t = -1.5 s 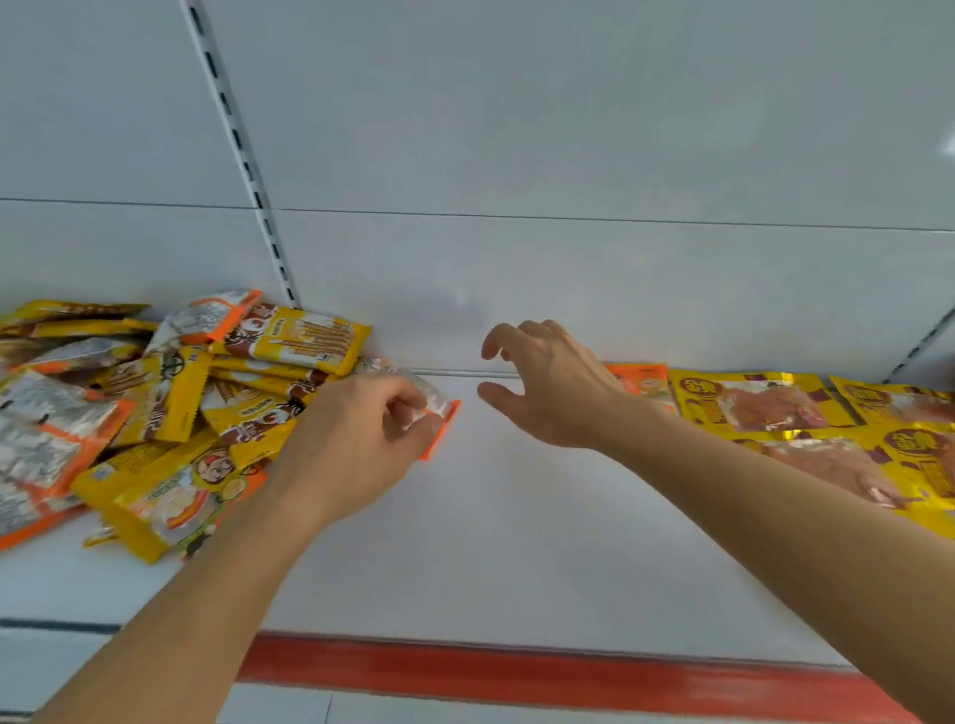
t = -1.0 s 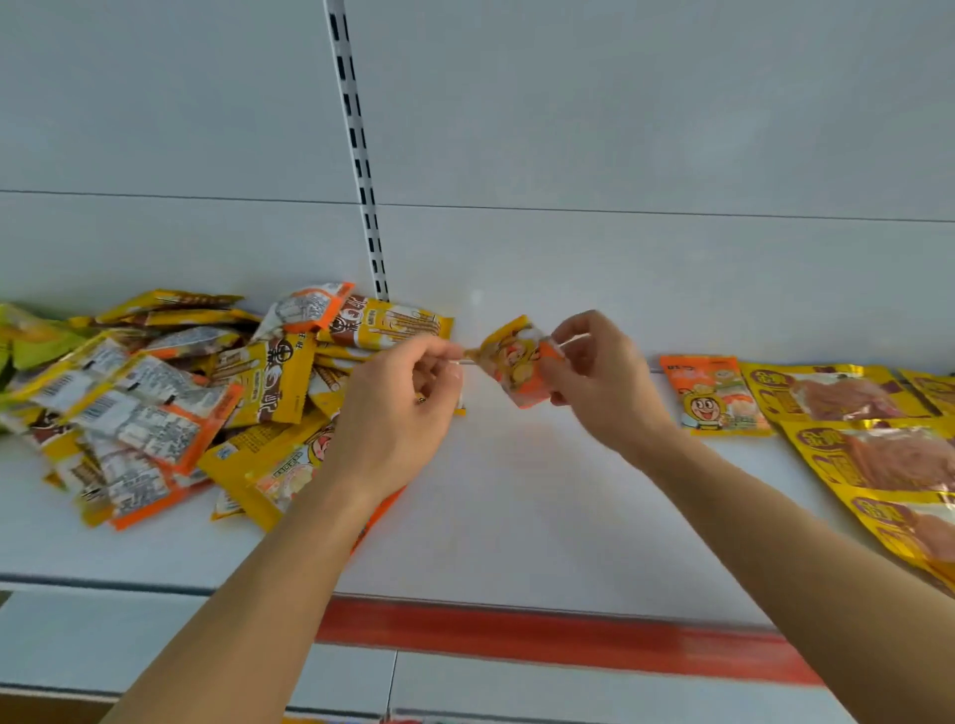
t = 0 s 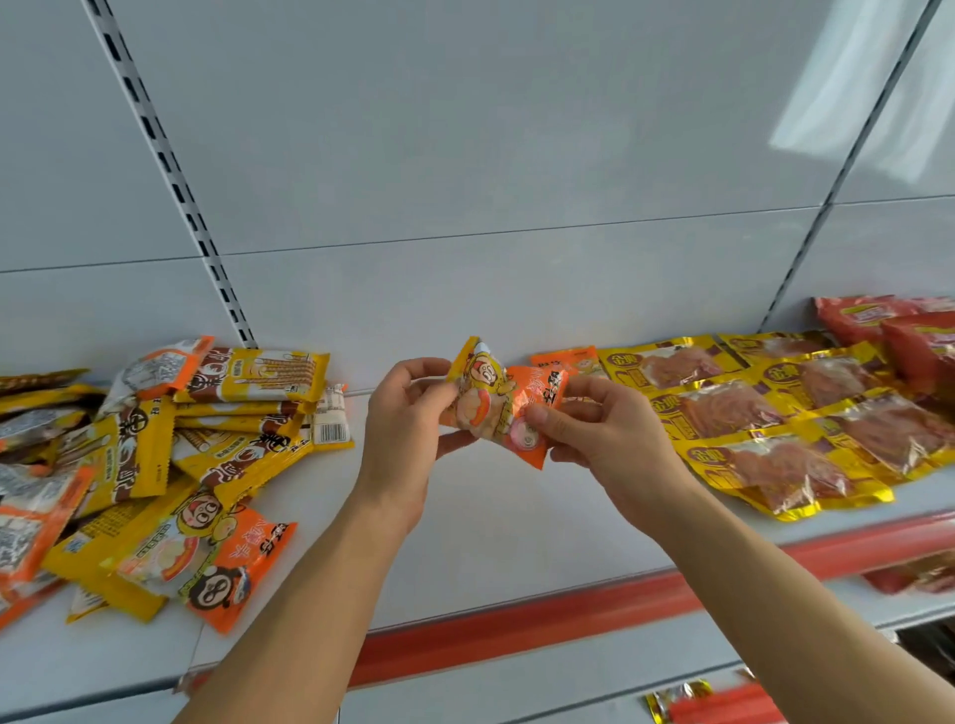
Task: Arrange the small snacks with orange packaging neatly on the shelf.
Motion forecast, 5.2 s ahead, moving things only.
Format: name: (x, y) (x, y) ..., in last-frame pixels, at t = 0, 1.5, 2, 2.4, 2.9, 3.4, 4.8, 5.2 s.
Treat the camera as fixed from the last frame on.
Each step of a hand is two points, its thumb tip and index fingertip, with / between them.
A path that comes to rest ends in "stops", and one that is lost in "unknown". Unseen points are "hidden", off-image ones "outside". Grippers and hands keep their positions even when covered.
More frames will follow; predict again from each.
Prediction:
small orange snack packet: (504, 402) (587, 385) (604, 420) (601, 414) (610, 409) (599, 398) stops
small orange snack packet: (157, 372) (157, 372) (157, 372) (157, 372) (157, 372) (157, 372) (343, 384) (498, 374)
left hand: (453, 379)/(459, 374) (541, 402)/(540, 407) (582, 448)/(571, 454) (581, 439)/(566, 446) (588, 430)/(567, 447) (376, 453)/(363, 423) (250, 353)/(273, 372) (424, 335)/(442, 359)
right hand: (529, 415)/(543, 399) (600, 344)/(603, 353) (603, 377)/(612, 369) (597, 369)/(611, 363) (611, 341)/(611, 343) (421, 378)/(414, 360) (369, 306)/(367, 315) (551, 303)/(545, 313)

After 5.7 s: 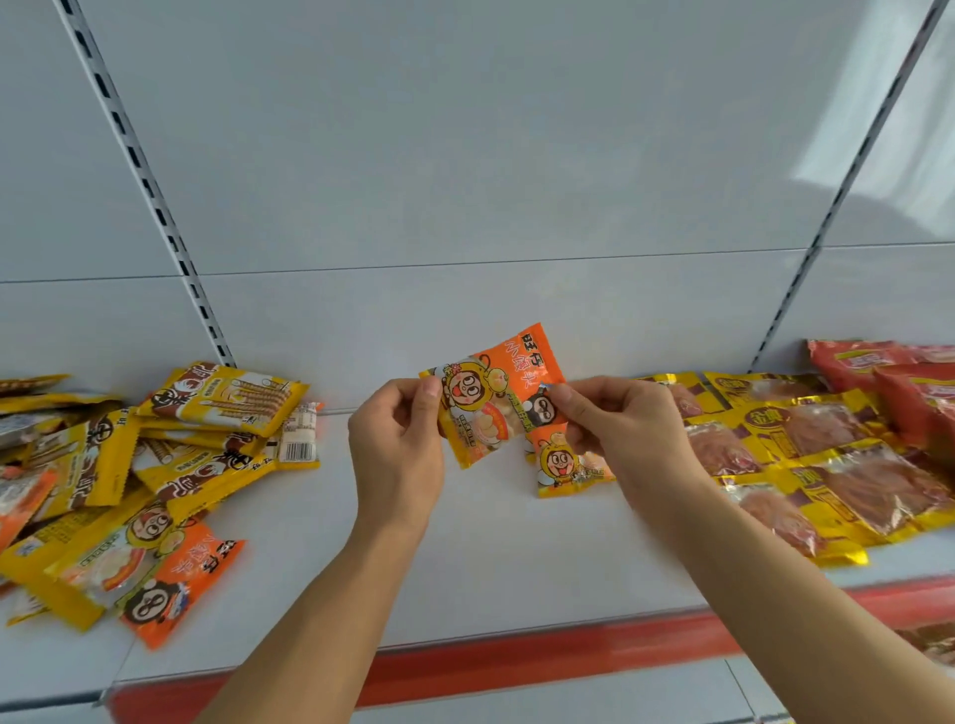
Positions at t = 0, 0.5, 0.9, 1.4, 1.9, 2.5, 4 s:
small orange snack packet: (494, 393) (572, 448) (593, 478) (600, 485) (592, 484) stops
small orange snack packet: outside outside outside outside outside hidden (301, 382)
left hand: (428, 376)/(443, 400) (503, 461)/(517, 472) (550, 507)/(555, 517) (549, 513)/(551, 525) (442, 476)/(437, 455) outside (234, 383)/(247, 390)
right hand: (555, 386)/(551, 394) (591, 404)/(604, 414) (602, 419)/(603, 414) (597, 425)/(606, 420) (523, 402)/(513, 380) (118, 451)/(113, 425) (311, 393)/(315, 390)

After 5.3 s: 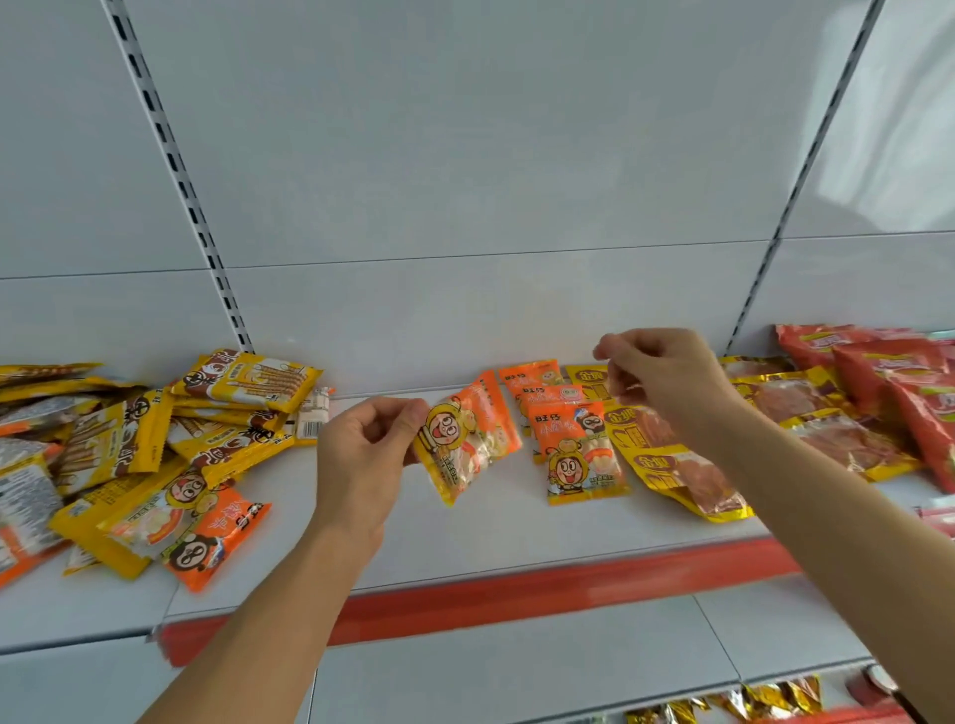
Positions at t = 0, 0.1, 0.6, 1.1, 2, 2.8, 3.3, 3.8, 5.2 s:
small orange snack packet: (466, 436) (467, 433) (554, 425) (598, 491) stops
small orange snack packet: (206, 534) (206, 534) (206, 534) (206, 534) hidden (230, 505) (263, 450) (293, 415) (479, 400)
left hand: (419, 403)/(424, 409) (432, 399)/(438, 404) (509, 452)/(501, 461) (589, 531)/(558, 532) (336, 473)/(322, 432) (154, 480)/(167, 448) (194, 403)/(226, 431) (221, 387)/(245, 400) (459, 416)/(444, 426)
right hand: (606, 338)/(596, 358) (571, 368)/(560, 385) (588, 376)/(587, 392) (599, 430)/(616, 433) (431, 452)/(423, 411) (234, 497)/(244, 453) (277, 418)/(280, 423) (331, 421)/(333, 427) (508, 353)/(498, 354)

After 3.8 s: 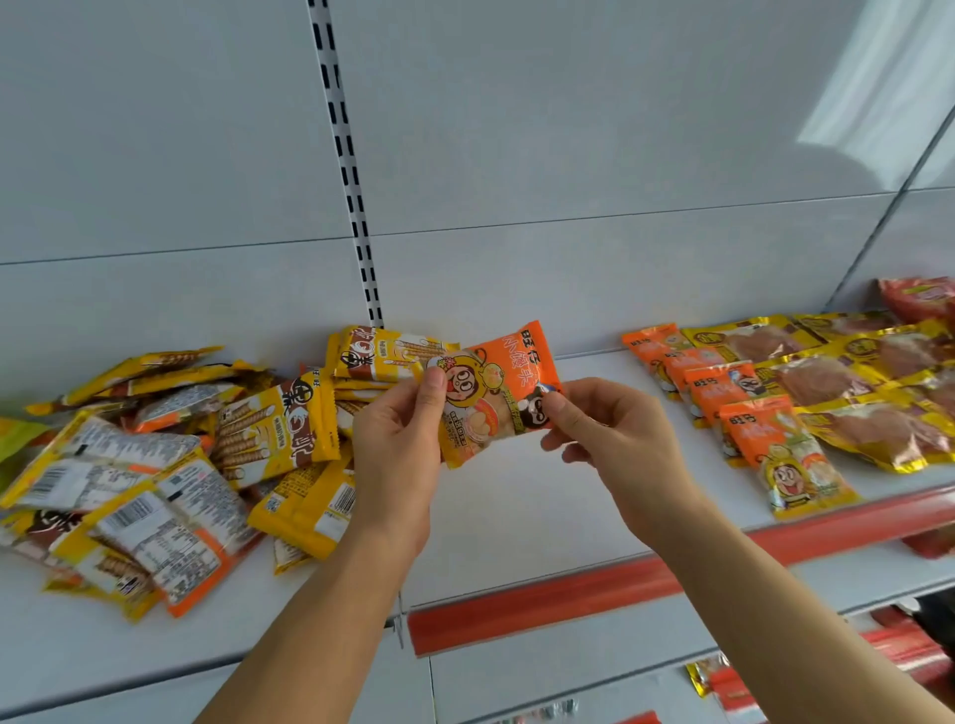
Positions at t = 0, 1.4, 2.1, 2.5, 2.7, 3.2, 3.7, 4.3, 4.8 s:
small orange snack packet: (494, 391) (609, 366) (605, 359) stops
small orange snack packet: (176, 530) (176, 530) (176, 530) (176, 530) (176, 530) (162, 525) (184, 434) (411, 355) (504, 358)
left hand: (435, 365)/(468, 378) (601, 385)/(587, 395) (314, 355)/(296, 314) (113, 442)/(102, 422) (91, 473)/(80, 475) (78, 474)/(79, 488) (99, 377)/(113, 381) (366, 336)/(363, 323) (463, 336)/(463, 364)
right hand: (548, 395)/(543, 402) (632, 318)/(618, 320) (423, 339)/(405, 312) (248, 422)/(228, 396) (194, 456)/(176, 431) (108, 532)/(157, 472) (215, 427)/(223, 363) (448, 349)/(436, 348) (557, 333)/(549, 355)

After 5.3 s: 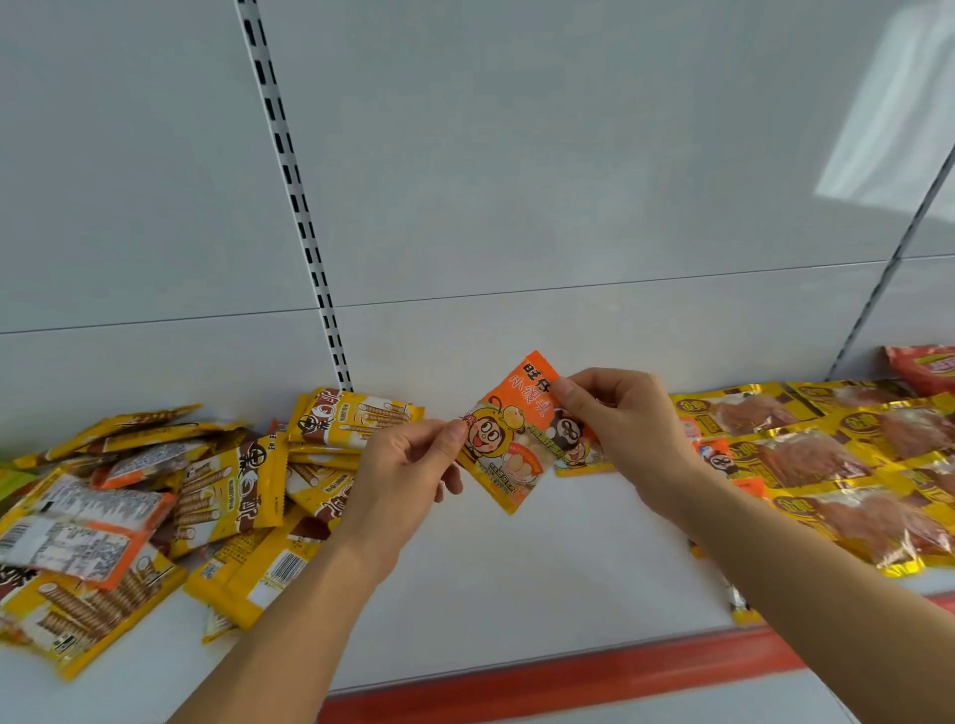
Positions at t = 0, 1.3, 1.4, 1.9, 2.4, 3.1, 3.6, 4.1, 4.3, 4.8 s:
small orange snack packet: (518, 431) (606, 468) (608, 471) (593, 458) stops
small orange snack packet: (82, 530) (82, 530) (82, 530) (82, 530) (82, 530) (50, 447) (227, 418) (413, 409) (473, 432) (572, 461)
left hand: (463, 428)/(481, 444) (587, 497)/(580, 503) (578, 493)/(568, 499) (374, 483)/(363, 440) (41, 514)/(26, 479) outside/(5, 406) (213, 382)/(229, 388) (378, 395)/(382, 399) (433, 413)/(438, 421) (524, 479)/(519, 478)
right hand: (557, 381)/(552, 403) (623, 414)/(612, 414) (620, 413)/(610, 408) (470, 435)/(453, 401) (173, 506)/(160, 468) (119, 452)/(120, 435) (250, 428)/(288, 400) (468, 407)/(462, 420) (540, 420)/(539, 434) (620, 416)/(626, 434)

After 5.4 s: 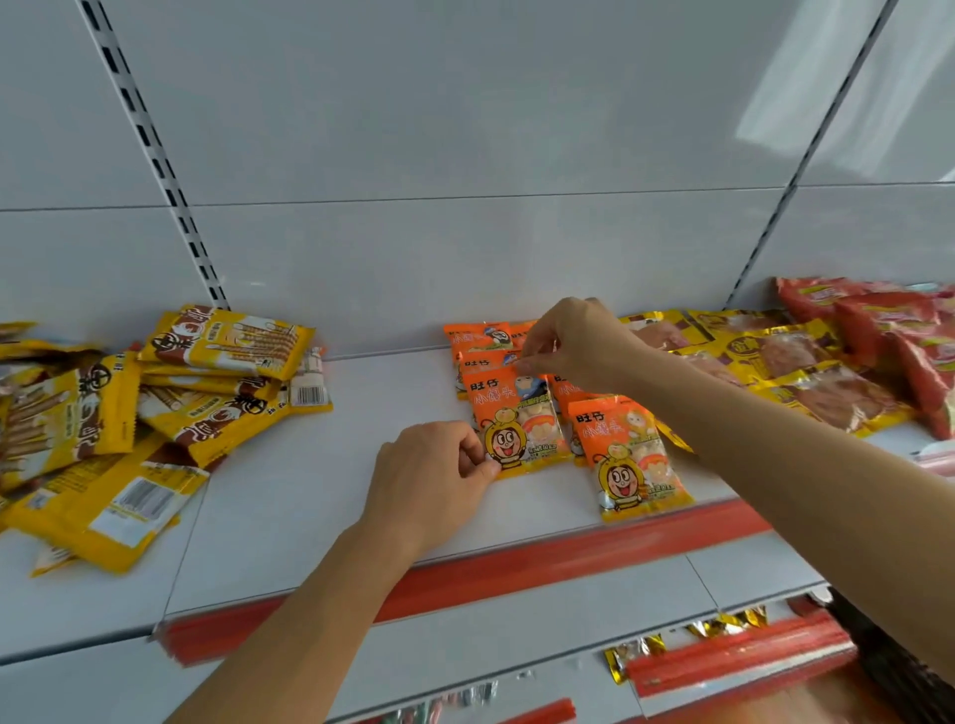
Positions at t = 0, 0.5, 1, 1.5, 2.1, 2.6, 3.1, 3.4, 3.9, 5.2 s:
small orange snack packet: outside outside outside outside outside (26, 429) (237, 454) (391, 385) (517, 435) hidden
left hand: (496, 454)/(480, 457) (448, 430)/(429, 417) (120, 411)/(103, 367) outside outside outside (143, 365)/(151, 358) (331, 448)/(314, 398) (484, 486)/(480, 483) (238, 437)/(223, 367)
right hand: (513, 366)/(526, 363) (513, 352)/(512, 339) (268, 383)/(266, 346) outside outside (22, 368)/(50, 444) (190, 369)/(195, 372) (409, 328)/(402, 324) (541, 371)/(542, 378) (306, 404)/(315, 359)

